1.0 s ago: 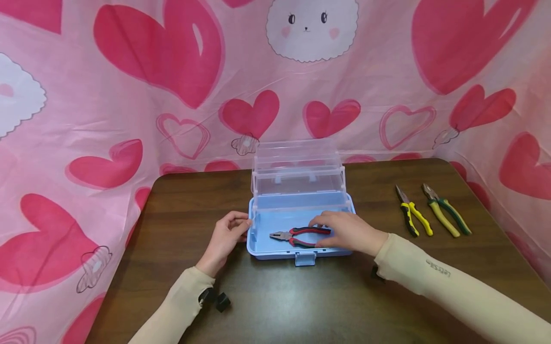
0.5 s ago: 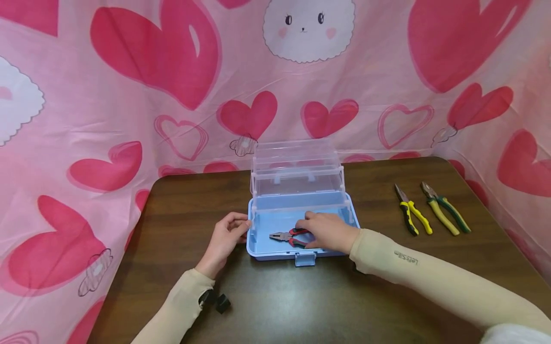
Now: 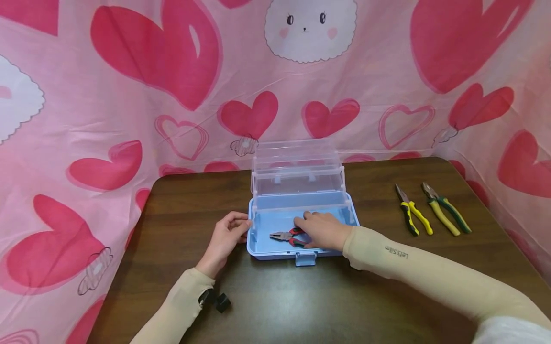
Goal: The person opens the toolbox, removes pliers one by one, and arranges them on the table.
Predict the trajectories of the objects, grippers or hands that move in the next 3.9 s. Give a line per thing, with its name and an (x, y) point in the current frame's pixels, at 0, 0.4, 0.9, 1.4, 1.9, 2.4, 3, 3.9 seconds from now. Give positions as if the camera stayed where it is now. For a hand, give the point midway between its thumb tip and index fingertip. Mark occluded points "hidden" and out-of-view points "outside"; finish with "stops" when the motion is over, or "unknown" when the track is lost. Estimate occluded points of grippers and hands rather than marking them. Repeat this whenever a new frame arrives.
red and black handled pliers: (298, 237) (298, 238) (302, 235) (305, 238) (315, 234) (347, 214) (375, 208) hidden
right hand: (302, 242) (302, 241) (304, 241) (307, 242) (318, 238) (350, 219) (378, 209) unknown

